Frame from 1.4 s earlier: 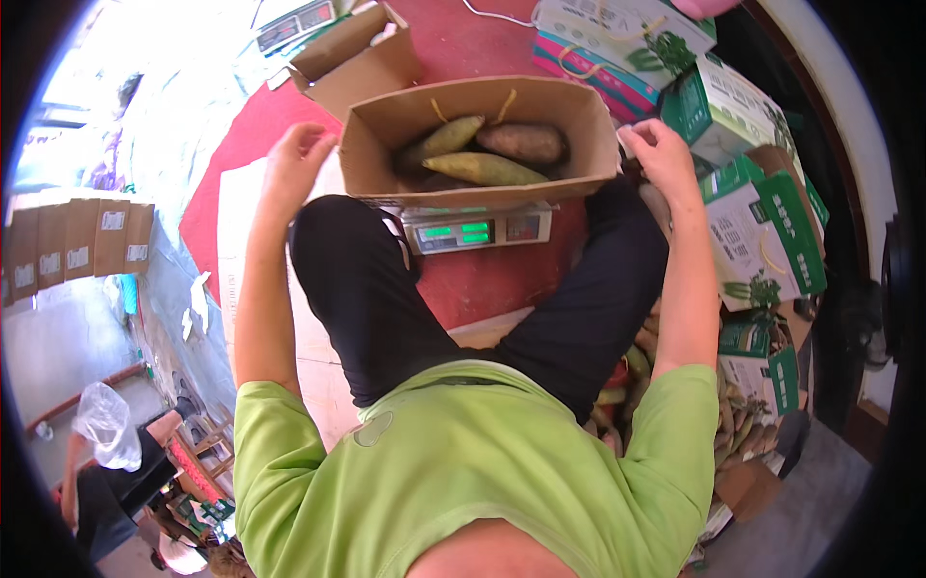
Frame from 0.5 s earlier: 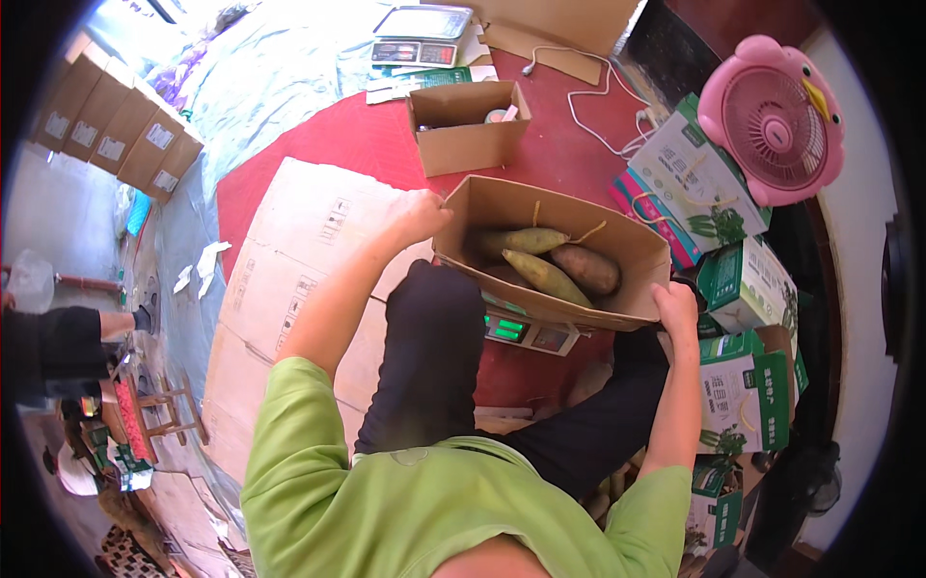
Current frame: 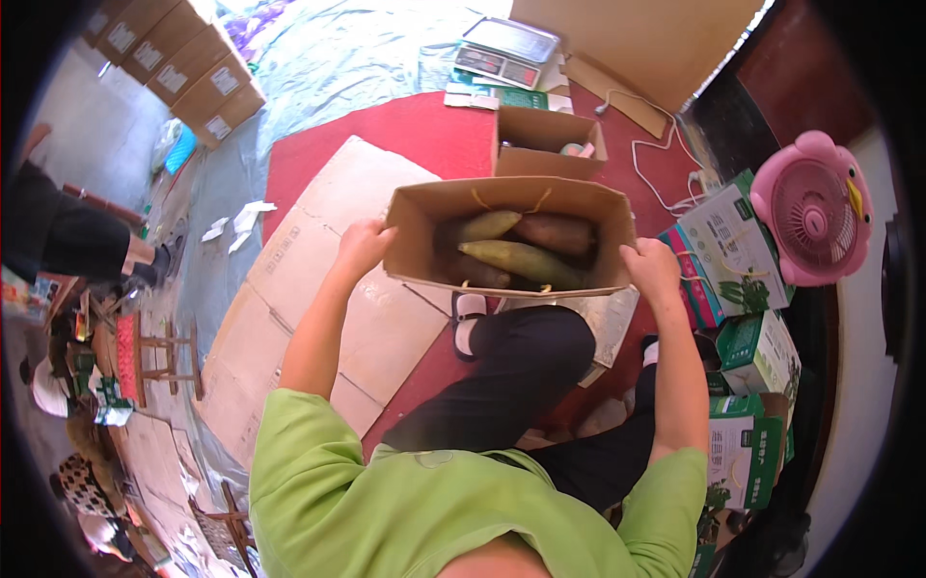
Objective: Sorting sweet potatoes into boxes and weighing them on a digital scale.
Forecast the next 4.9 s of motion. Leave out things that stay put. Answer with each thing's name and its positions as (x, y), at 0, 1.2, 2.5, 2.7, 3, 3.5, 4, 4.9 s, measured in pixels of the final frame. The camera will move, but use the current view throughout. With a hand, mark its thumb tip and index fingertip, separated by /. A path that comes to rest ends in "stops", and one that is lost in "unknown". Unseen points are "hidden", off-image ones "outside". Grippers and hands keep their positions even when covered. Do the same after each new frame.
open cardboard box with yellow handles: (509, 238) (280, 416) stops
green and white gift box with open flaps: (741, 455) (741, 455) (741, 455) (741, 455) (741, 455) (738, 454) (723, 437) (735, 443)
left hand: (397, 233)/(388, 238) (405, 276)/(398, 265) (373, 453)/(368, 442) (390, 390)/(392, 387) (504, 324)/(512, 320) (587, 377)/(599, 371) (571, 368)/(572, 362) (579, 375)/(574, 371)
right hand: (624, 248)/(635, 257) (639, 342)/(638, 345) (609, 377)/(611, 373) (601, 373)/(605, 369) (629, 367)/(630, 360) (754, 433)/(769, 426) (755, 450)/(772, 438) (793, 455)/(803, 450)

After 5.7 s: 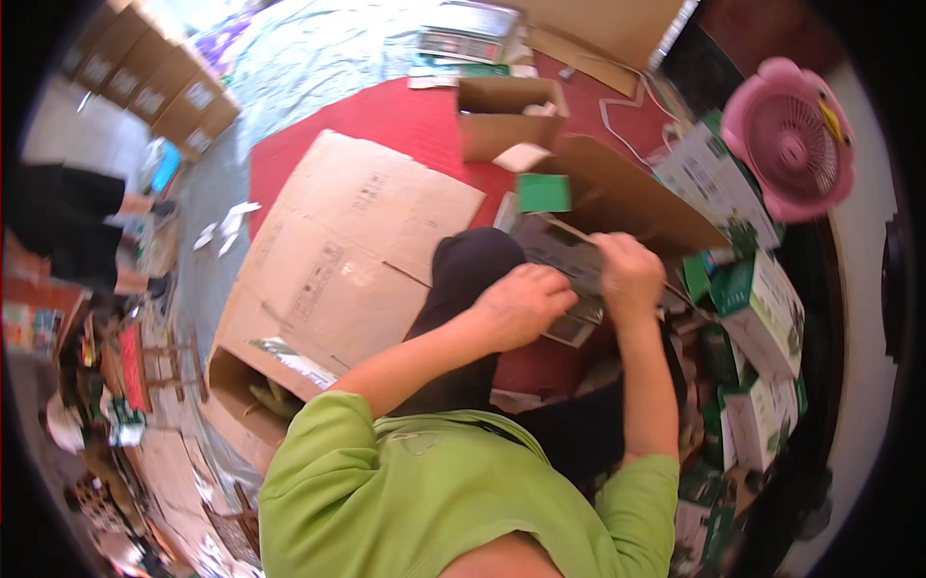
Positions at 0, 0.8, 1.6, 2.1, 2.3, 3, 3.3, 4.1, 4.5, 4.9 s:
green and white gift box with open flaps: (608, 238) (635, 265) (624, 263) (610, 257) (604, 254) (599, 252) (597, 255) (600, 265) (598, 262) (601, 269)
green sweet potato with root tail: hidden (648, 511) (648, 511) (639, 483) (644, 468) (741, 294) (652, 267) hidden hidden hidden
left hand: (554, 314)/(569, 300) (558, 291)/(586, 266) (543, 246)/(579, 226) (537, 255)/(553, 248) (527, 255)/(542, 249) (526, 260)/(542, 256) (523, 255)/(541, 250) (513, 238)/(535, 233) (509, 234)/(531, 228) (515, 243)/(540, 237)
right hand: (609, 253)/(601, 240) (673, 432)/(679, 427) (637, 472)/(653, 453) (625, 465)/(636, 450) (629, 453)/(648, 439) (726, 301)/(742, 276) (648, 273)/(651, 253) (597, 465)/(600, 466) (600, 484)/(606, 487) (615, 511)/(629, 502)

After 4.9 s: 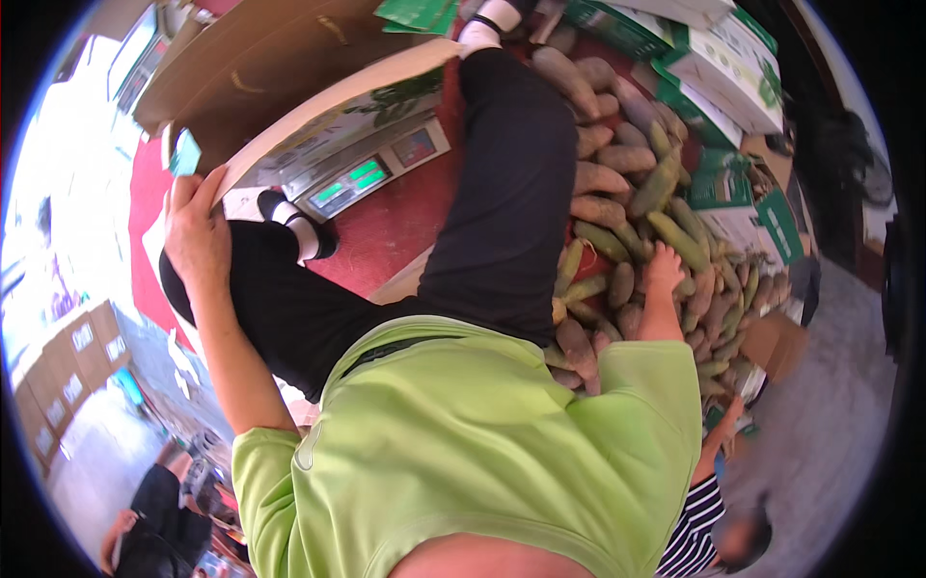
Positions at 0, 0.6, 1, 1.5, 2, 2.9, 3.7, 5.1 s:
green and white gift box with open flaps: (311, 101) (283, 100) (290, 97) (318, 82) (322, 81) (303, 95) (297, 89) (315, 80)
long green sweet potato: (677, 240) (661, 216) outside (323, 95) stops
brown sweet potato: (598, 211) (598, 211) (598, 211) (598, 211) (598, 211) (592, 209) (614, 174) hidden
right hand: (652, 263)/(659, 243) (676, 201)/(688, 195) outside (358, 12)/outside (631, 177)/(639, 173) (606, 229)/(617, 204) (628, 186)/(640, 182) (652, 197)/(658, 189)

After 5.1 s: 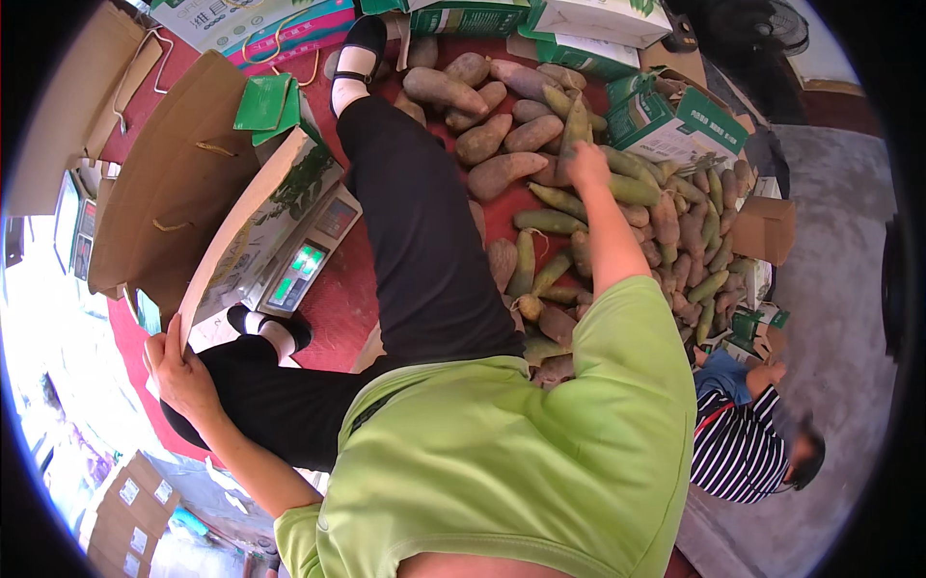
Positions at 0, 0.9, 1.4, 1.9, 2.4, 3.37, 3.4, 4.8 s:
green and white gift box with open flaps: (217, 210) (215, 215) (206, 226) (208, 227) (218, 209) (230, 207) (228, 207) (208, 240)
yellow-green sweet potato: (631, 189) (631, 193) (570, 122) (287, 51) (252, 166) stops
gray-green sweet potato: hidden hidden hidden hidden hidden (586, 248) (582, 247) (201, 123)
right hand: (572, 159)/(575, 149) (593, 195)/(591, 177) (576, 114)/(590, 89) (273, 48)/outside (431, 67)/(436, 45) (584, 245)/(583, 223) (583, 246)/(581, 224) (176, 131)/(139, 64)

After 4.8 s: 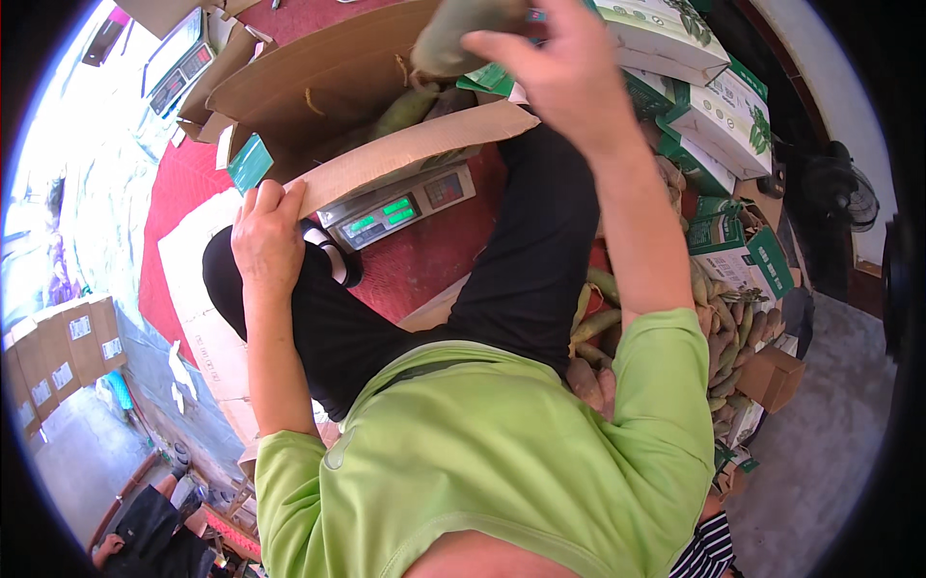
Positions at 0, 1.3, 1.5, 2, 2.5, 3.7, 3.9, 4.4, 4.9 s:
green and white gift box with open flaps: (369, 130) (387, 120) (381, 118) (383, 113) (372, 121) (389, 121) (385, 127) (387, 125) (373, 128)
gray-green sweet potato: (463, 35) hidden hidden hidden (360, 130) hidden hidden hidden hidden
stubby brown sweet potato: hidden (622, 337) (622, 337) (616, 339) (633, 309) hidden hidden hidden hidden
left hand: (289, 212)/(299, 183) (269, 199)/(284, 171) (265, 199)/(279, 169) (273, 203)/(289, 172) (277, 204)/(292, 172) (273, 196)/(288, 170) (269, 196)/(282, 170) (270, 202)/(290, 169) (278, 198)/(292, 171)
right hand: (490, 26)/outside (619, 326)/(633, 316) (628, 327)/(642, 316) (610, 332)/(623, 320) (647, 316)/(661, 308) (631, 241)/(635, 232) (603, 318)/(611, 309) (554, 355)/(560, 332) (580, 340)/(593, 328)

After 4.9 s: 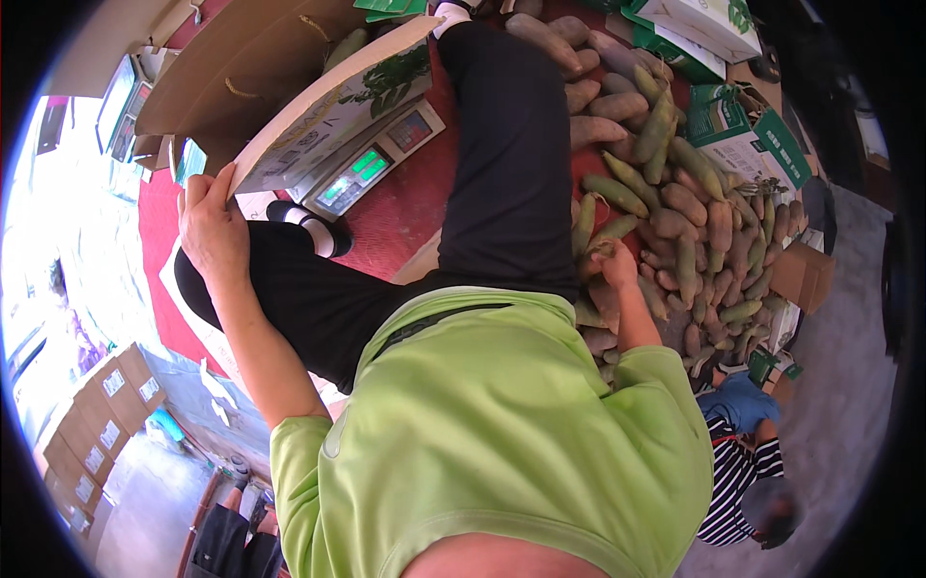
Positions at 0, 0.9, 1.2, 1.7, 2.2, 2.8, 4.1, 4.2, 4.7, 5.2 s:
green and white gift box with open flaps: (297, 94) (301, 95) (302, 94) (292, 96) (302, 95) (303, 90) (295, 79) (300, 76) (318, 77) (263, 97)
large green sweet potato with orange tip: (593, 264) (318, 42) (311, 67) stops
pinkish sweet potato: (603, 299) (603, 299) (603, 299) (603, 299) (603, 299) (586, 278) (308, 115) stops
left hand: (225, 194)/(231, 163) (229, 192)/(234, 162) (226, 191)/(229, 162) (225, 181)/(209, 155) (220, 172)/(195, 145) (211, 180)/(190, 153) (165, 186)/(183, 183) (176, 177)/(194, 172) (184, 166)/(203, 161) (162, 214)/(180, 203)
right hand: (595, 256)/(606, 240) outside (597, 90)/(595, 78) (611, 241)/(616, 233) (612, 246)/(616, 239) (589, 281)/(592, 265) outside outside outside outside

